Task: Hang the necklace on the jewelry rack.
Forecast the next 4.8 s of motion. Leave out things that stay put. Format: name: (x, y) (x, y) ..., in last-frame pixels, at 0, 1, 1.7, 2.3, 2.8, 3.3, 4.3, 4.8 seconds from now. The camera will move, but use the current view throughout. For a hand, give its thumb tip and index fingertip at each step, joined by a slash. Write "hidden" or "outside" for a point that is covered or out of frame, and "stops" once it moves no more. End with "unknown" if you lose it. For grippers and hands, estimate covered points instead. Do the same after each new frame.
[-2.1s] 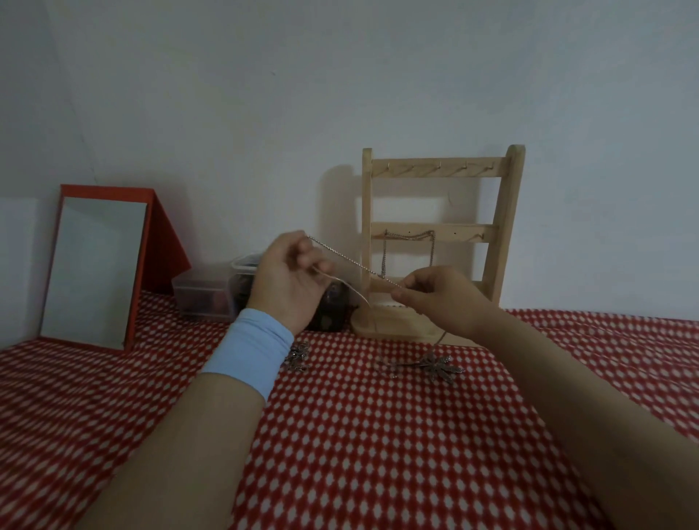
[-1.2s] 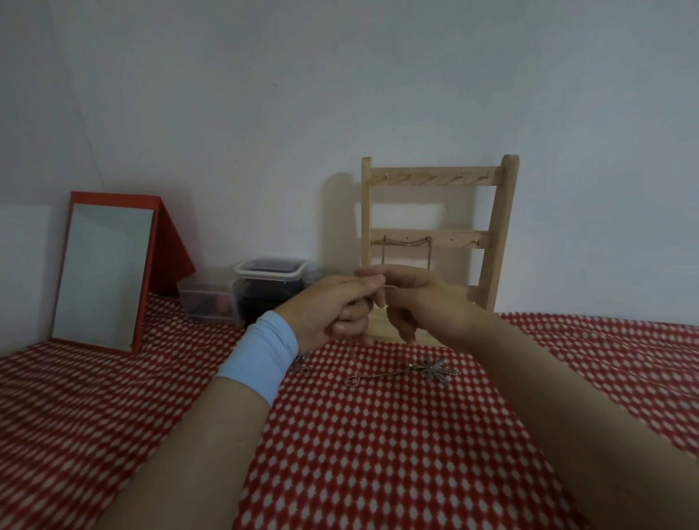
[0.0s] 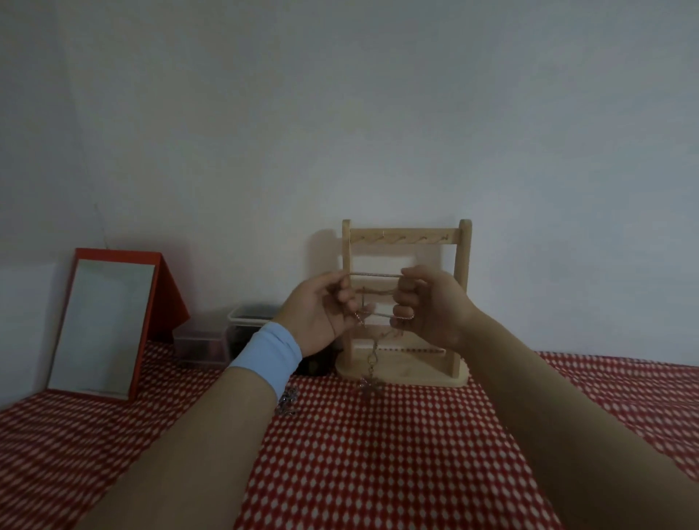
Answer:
silver necklace with leaf pendant: (375, 331) (406, 269) (399, 288) (400, 289) (401, 288) (393, 285) stops
thin necklace with ring pendant: (287, 402) hidden hidden hidden hidden (277, 396) (330, 367) (309, 366)
left hand: (349, 274)/(345, 287) (374, 227)/(374, 249) (395, 284)/(390, 297) (397, 277)/(390, 282) (388, 268)/(382, 271) (279, 402)/(277, 394) (342, 338)/(343, 346) (335, 341)/(337, 342)
right hand: (401, 276)/(415, 291) (438, 225)/(430, 238) (410, 282)/(415, 296) (406, 280)/(403, 301) (415, 289)/(413, 307) (288, 383)/(277, 387) (337, 346)/(337, 350) (345, 335)/(347, 340)

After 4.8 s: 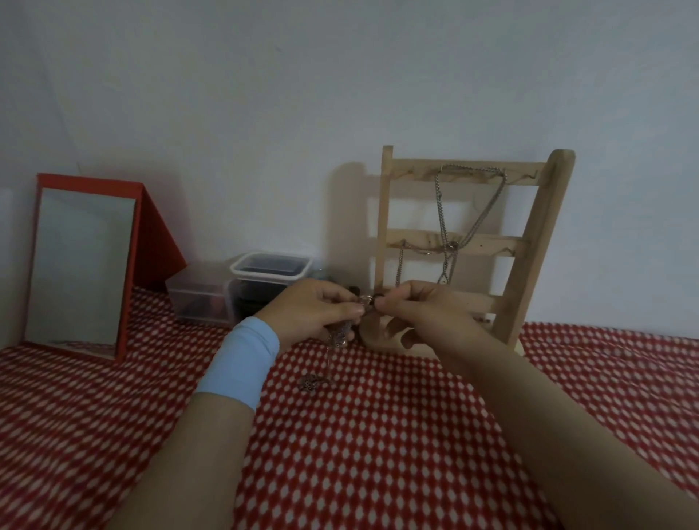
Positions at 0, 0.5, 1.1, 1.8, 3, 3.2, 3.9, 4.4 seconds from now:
thin necklace with ring pendant: (336, 344) (361, 333) (318, 366) (344, 348) (356, 345) (358, 345) (361, 350) (361, 352)
left hand: (364, 307)/(367, 309) (355, 340)/(363, 350) (347, 340)/(329, 374) (348, 318)/(347, 339) (354, 304)/(355, 322) (362, 296)/(362, 317) (361, 303)/(369, 306) (366, 297)/(370, 306)
right hand: (378, 301)/(382, 308) (416, 266)/(402, 277) (389, 298)/(392, 314) (367, 328)/(362, 343) (369, 318)/(364, 330) (366, 322)/(367, 328) (373, 305)/(366, 326) (374, 307)/(372, 316)

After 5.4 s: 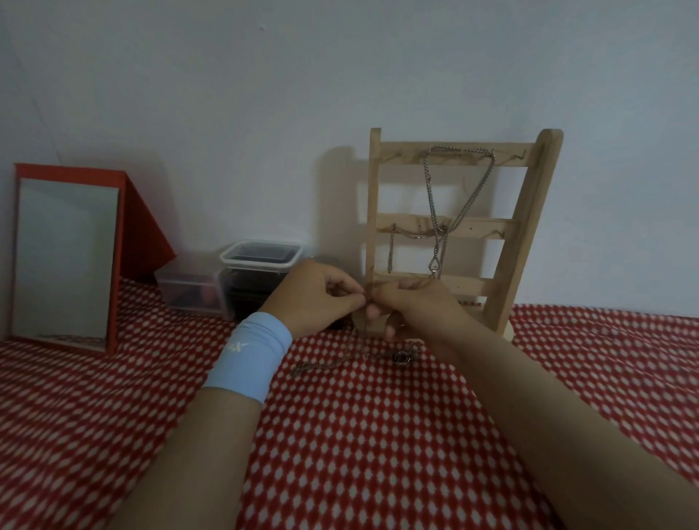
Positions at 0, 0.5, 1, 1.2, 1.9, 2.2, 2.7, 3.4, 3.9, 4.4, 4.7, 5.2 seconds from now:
thin necklace with ring pendant: (358, 348) (352, 333) (348, 327) (347, 332) (309, 371) (309, 371) (335, 362) (328, 361) (313, 333) (274, 365) (281, 370) (294, 381)
short silver chain: hidden hidden hidden hidden hidden hidden (379, 367) (379, 367) (344, 358) (347, 356) (366, 356) (359, 335)
left hand: (363, 297)/(368, 295) (340, 267)/(347, 272) (320, 268)/(321, 274) (308, 268)/(310, 272) (319, 339)/(319, 329) (357, 370)/(353, 351) (368, 316)/(367, 317) (347, 342)/(360, 337) (334, 282)/(335, 292) (310, 349)/(303, 352) (354, 371)/(361, 341) (358, 307)/(367, 319)
right hand: (372, 294)/(366, 306) (375, 309)/(376, 335) (381, 273)/(371, 294) (407, 256)/(416, 273) (377, 276)/(382, 299) (378, 289)/(379, 297) (397, 289)/(361, 295) (394, 369)/(378, 352) (369, 366)/(373, 367) (385, 358)/(378, 357) (376, 362)/(383, 357) (361, 338)/(365, 339)

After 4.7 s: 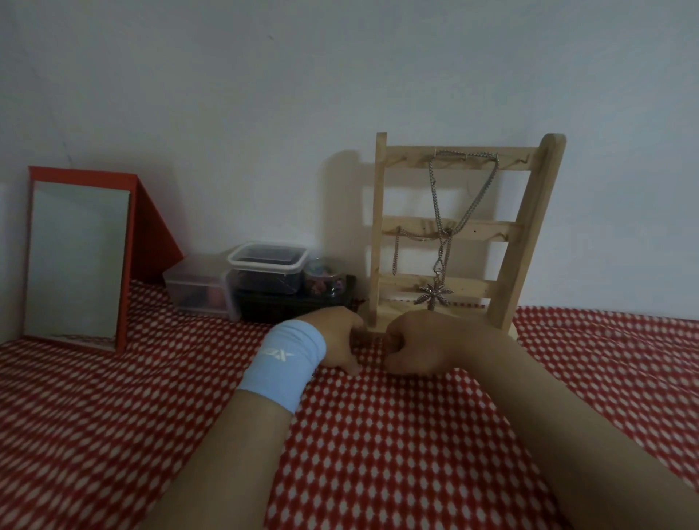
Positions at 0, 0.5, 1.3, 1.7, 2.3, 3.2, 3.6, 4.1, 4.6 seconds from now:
thin necklace with ring pendant: (290, 369) (304, 379) (304, 379) (304, 379) (304, 379) (304, 379) (294, 383) (283, 388) (379, 351)
short silver chain: (371, 356) (365, 335) (376, 300) (412, 262) (506, 232) (501, 261) stops
left hand: (359, 371)/(366, 342) (364, 308)/(372, 320) (369, 292)/(366, 324) (394, 242)/(397, 263) (475, 222)/(465, 252) (455, 311)/(451, 330) (328, 339)/(337, 340) (305, 366)/(312, 363) (388, 317)/(391, 332)
right hand: (381, 362)/(388, 358) (366, 339)/(370, 340) (394, 279)/(411, 301) (422, 268)/(442, 296) (538, 223)/(545, 262) (484, 319)/(493, 329) (345, 348)/(340, 348) (314, 363)/(315, 362) (403, 293)/(411, 308)

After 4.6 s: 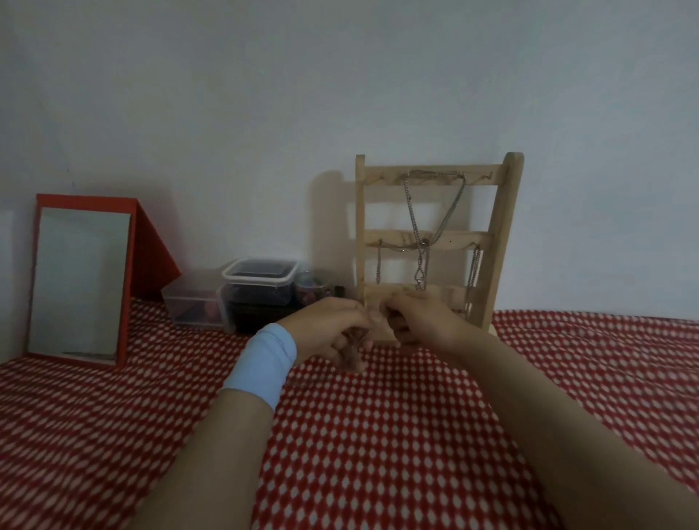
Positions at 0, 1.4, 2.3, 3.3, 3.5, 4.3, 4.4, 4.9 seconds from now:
thin necklace with ring pendant: (354, 350) (363, 357) (396, 332) (497, 327) (505, 311) (518, 209) (523, 219) (525, 179)
left hand: (372, 323)/(374, 336) (361, 286)/(354, 309) (317, 208)/(328, 195) (439, 233)/(434, 230) (442, 231)/(448, 236) (454, 156)/(453, 151) (462, 167)/(461, 165) (449, 163)/(449, 175)
right hand: (385, 301)/(392, 314) (366, 305)/(357, 312) (405, 283)/(416, 285) (447, 258)/(452, 228) (437, 208)/(438, 189) (478, 184)/(475, 206) (507, 157)/(523, 171) (513, 162)/(501, 181)

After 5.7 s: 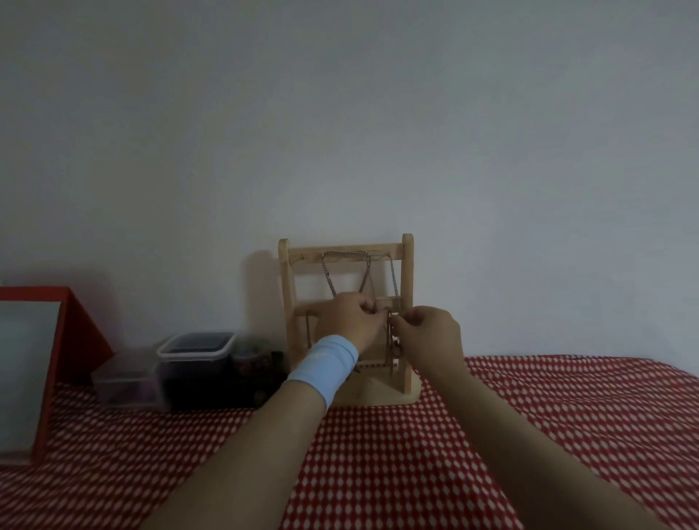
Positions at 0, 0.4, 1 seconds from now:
left hand: (382, 305)/(380, 318) (375, 297)/(366, 316) (379, 305)/(376, 325)
right hand: (394, 313)/(393, 322) (397, 301)/(408, 329) (387, 320)/(389, 323)

